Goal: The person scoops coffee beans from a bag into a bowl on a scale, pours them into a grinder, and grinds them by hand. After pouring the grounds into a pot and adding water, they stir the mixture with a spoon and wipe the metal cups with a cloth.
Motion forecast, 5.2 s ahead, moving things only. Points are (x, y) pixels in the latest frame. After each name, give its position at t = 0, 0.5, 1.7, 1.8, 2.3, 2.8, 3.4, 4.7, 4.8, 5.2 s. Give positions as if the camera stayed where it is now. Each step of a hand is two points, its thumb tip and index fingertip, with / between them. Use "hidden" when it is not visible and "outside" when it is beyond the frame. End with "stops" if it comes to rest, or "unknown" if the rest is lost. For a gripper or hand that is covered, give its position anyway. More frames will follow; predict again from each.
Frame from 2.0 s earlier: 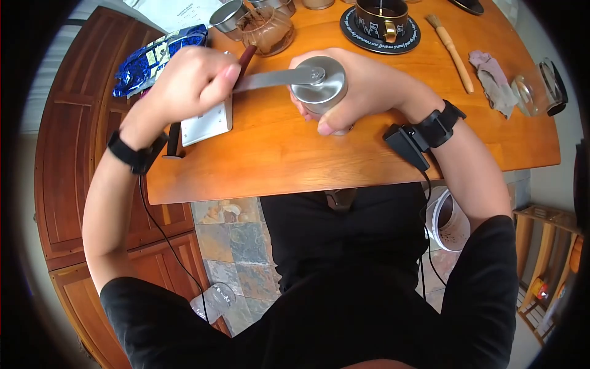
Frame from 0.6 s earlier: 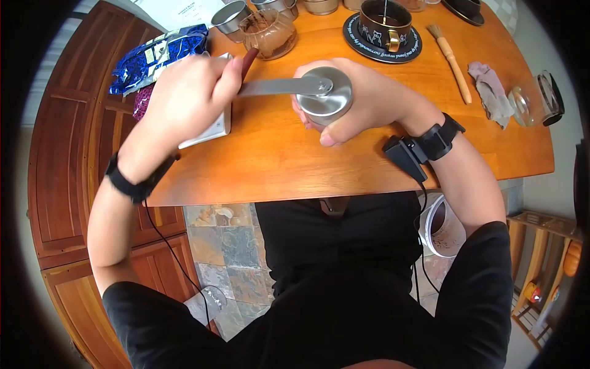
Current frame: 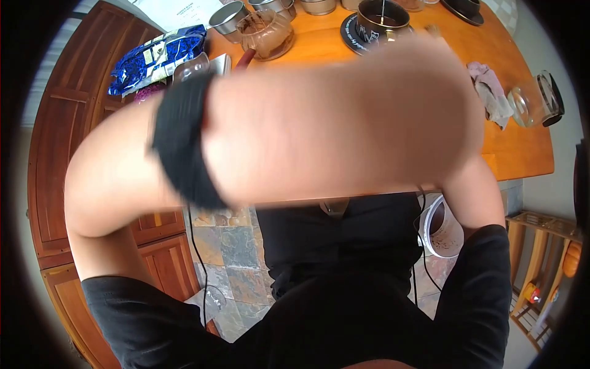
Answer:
steel coffee grinder body with brown grip: (327, 110) (331, 108) (339, 68) (350, 59) (314, 144) (307, 18) (304, 25) (285, 41) (283, 42) (251, 163)
flat steel crank handle: (284, 103) (295, 121) (323, 47) (309, 40) (258, 87) (216, 7) (235, 5) hidden hidden (249, 57)
round steel grinder lid: (325, 88) (329, 84) (332, 42) (350, 28) (292, 149) outside outside (281, 0) (279, 1) (252, 135)
steel grinder catch cup: hidden (338, 134) (351, 111) (351, 103) (328, 87) (296, 69) (298, 81) (281, 104) (280, 106) (246, 188)
left hand: (430, 128)/(409, 108) (271, 169)/(236, 161) (334, 128)/(280, 109) (277, 78)/(235, 81) outside/(243, 22) (181, 25)/(176, 47) (191, 17)/(195, 36) (230, 110)/(199, 108) (189, 66)/(170, 77) (217, 11)/(215, 35)
right hand: (312, 134)/(302, 113) (329, 134)/(307, 104) (318, 88)/(308, 58) (335, 81)/(321, 47) (305, 163)/(295, 140) (280, 52)/outside (286, 62)/(276, 13) (225, 84)/(233, 57) (262, 51)/(259, 33) (272, 221)/(235, 162)

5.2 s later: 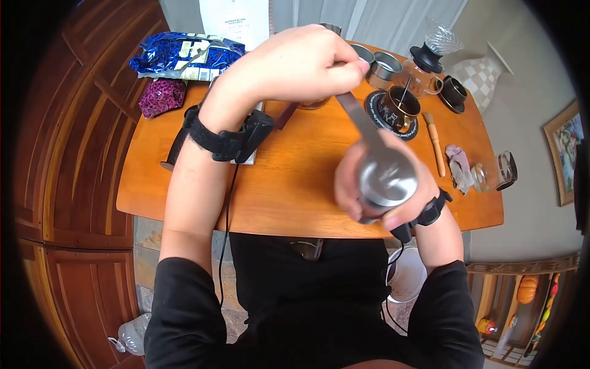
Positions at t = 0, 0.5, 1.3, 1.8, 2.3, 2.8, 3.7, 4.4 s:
steel coffee grinder body with brown grip: (380, 197) (328, 211) (344, 195) (393, 121) (338, 168) (398, 158) (361, 189) (347, 179)
flat steel crank handle: (358, 118) (338, 181) (338, 130) (383, 87) (377, 93) (373, 98) (350, 130) (339, 127)
round steel grinder lid: (387, 180) (315, 208) (336, 191) (404, 96) (316, 161) (412, 135) (357, 181) (329, 174)
steel grinder catch cup: (369, 214) hidden hidden (376, 154) (366, 192) (378, 186) hidden hidden
left hand: (357, 71)/(330, 82) (403, 136)/(372, 112) (358, 74)/(327, 80) (368, 81)/(333, 83) (395, 111)/(363, 107) (352, 67)/(325, 76) (366, 77)/(341, 84) (374, 73)/(345, 77)
right hand: (391, 235)/(357, 194) (323, 242)/(306, 215) (342, 221)/(323, 187) (398, 123)/(375, 100) (327, 185)/(320, 157) (400, 186)/(375, 145) (355, 210)/(340, 174) (341, 190)/(334, 169)

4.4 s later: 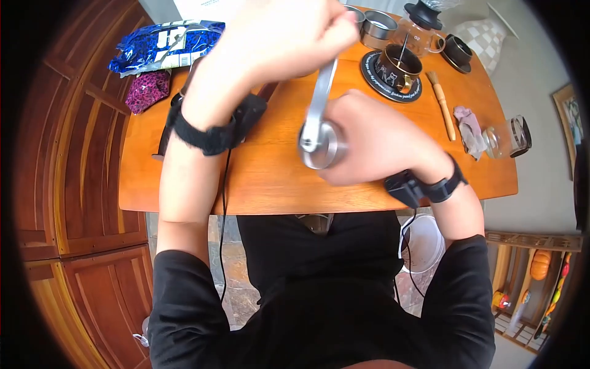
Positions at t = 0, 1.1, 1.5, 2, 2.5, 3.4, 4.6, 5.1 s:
steel coffee grinder body with brown grip: (339, 149) (378, 127) (365, 135) (363, 140) (356, 132) (354, 142) (353, 126) (352, 128)
flat steel crank handle: (322, 90) (352, 99) (362, 81) (352, 123) (331, 45) (323, 42) (358, 87) (356, 90)
round steel grinder lid: (318, 145) (382, 110) (367, 116) (366, 123) (364, 65) (368, 61) (357, 107) (351, 108)
left hand: (354, 24)/(322, 34) (365, 114)/(339, 98) (357, 95)/(353, 82) (348, 153)/(382, 108) (360, 94)/(359, 42) (349, 103)/(374, 43) (341, 147)/(357, 86) (337, 139)/(345, 92)
right hand: (333, 162)/(323, 138) (365, 149)/(360, 117) (355, 154)/(348, 122) (358, 169)/(334, 112) (354, 171)/(337, 124) (344, 154)/(337, 126) (342, 147)/(335, 89) (341, 152)/(328, 103)

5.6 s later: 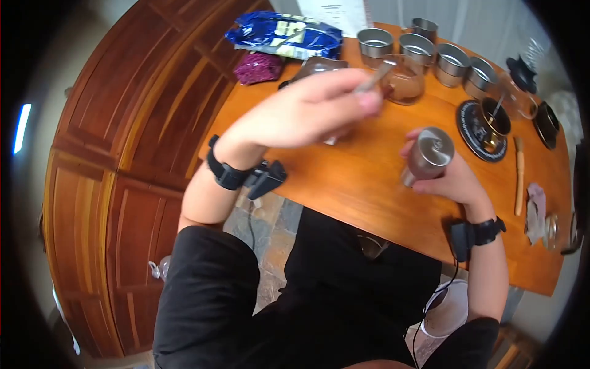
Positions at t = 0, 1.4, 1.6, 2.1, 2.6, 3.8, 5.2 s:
steel coffee grinder body with brown grip: (425, 161) (424, 159) (424, 161) (452, 137) (478, 130) (465, 145) (466, 139)
flat steel crank handle: (374, 77) (248, 103) stops
round steel grinder lid: (434, 147) (431, 143) (431, 143) (459, 106) (496, 105) (464, 113) (474, 104)
steel grinder catch cup: (411, 177) (411, 177) (412, 178) (440, 175) (459, 151) (456, 185) (456, 181)
left hand: (372, 100)/(374, 112) (254, 90)/(240, 111) (251, 87)/(238, 107) (406, 89)/(413, 62) (470, 88)/(473, 65) (487, 156)/(490, 103) (487, 160)/(488, 124)
right hand: (413, 190)/(411, 140) (412, 191)/(411, 149) (412, 190)/(412, 151) (443, 170)/(429, 135) (468, 152)/(454, 113) (457, 189)/(432, 168) (458, 179)/(435, 141)

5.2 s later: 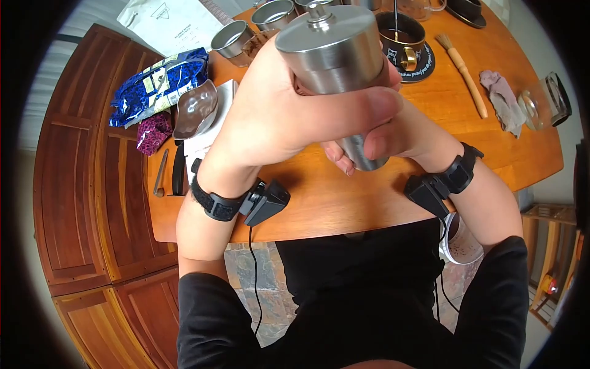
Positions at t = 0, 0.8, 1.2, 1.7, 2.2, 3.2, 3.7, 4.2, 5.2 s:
steel coffee grinder body with brown grip: (346, 88) (287, 35) (290, 37) (309, 51) (288, 44) (252, 29) (311, 43) (316, 54) (264, 30)
round steel grinder lid: (326, 33) (237, 9) (243, 8) (267, 13) (234, 9) (258, 7) (271, 6) (287, 15) (220, 6)
steel grinder catch cup: (366, 149) (348, 87) (342, 83) (344, 92) (333, 94) (334, 86) (334, 90) (335, 96) (338, 87)
left hand: (386, 102)/(373, 43) outside/(307, 7) outside/(303, 5) (319, 21)/(324, 8) outside outside/(276, 1) (330, 22)/(318, 5) (342, 43)/(317, 3) outside/(276, 3)
right hand: (360, 152)/(313, 113) (326, 127)/(329, 69) (324, 123)/(328, 65) (320, 124)/(326, 65) (321, 132)/(320, 64) (328, 125)/(322, 63) (326, 125)/(320, 65) (324, 132)/(317, 65) (329, 124)/(323, 65)

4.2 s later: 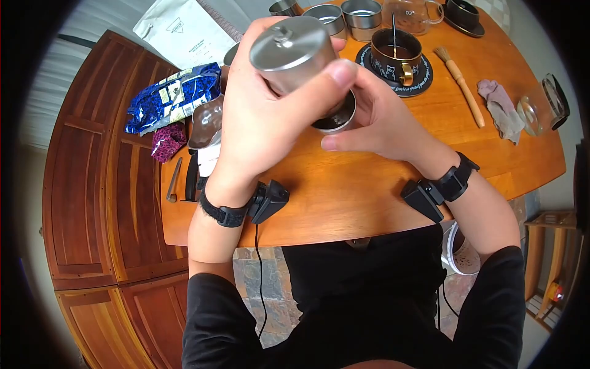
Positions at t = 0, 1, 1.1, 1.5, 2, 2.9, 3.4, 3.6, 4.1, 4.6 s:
steel coffee grinder body with brown grip: (312, 81) (271, 58) (271, 60) (280, 68) (247, 61) (171, 170) (175, 168) stops
round steel grinder lid: (289, 46) (234, 34) (231, 35) (266, 36) (196, 113) (168, 157) (173, 154) stops
steel grinder catch cup: (335, 113) (336, 105) (338, 101) (337, 104) (333, 108) (321, 136) (319, 135) (321, 133) (329, 119) (350, 108)
left hand: (334, 69)/(315, 32) (240, 23)/(282, 29) (241, 23)/(276, 26) (307, 46)/(284, 21) (209, 34)/(266, 31) (180, 156)/(168, 159) (183, 150)/(171, 151) (181, 149)/(170, 151) (169, 140)/(163, 140) (247, 116)/(245, 106)
right hand: (325, 145)/(318, 85) (328, 138)/(324, 85) (330, 134)/(326, 83) (329, 131)/(322, 88) (334, 135)/(317, 94) (321, 153)/(309, 110) (321, 151)/(309, 110) (323, 149)/(310, 109) (334, 137)/(315, 97) (383, 101)/(324, 89)

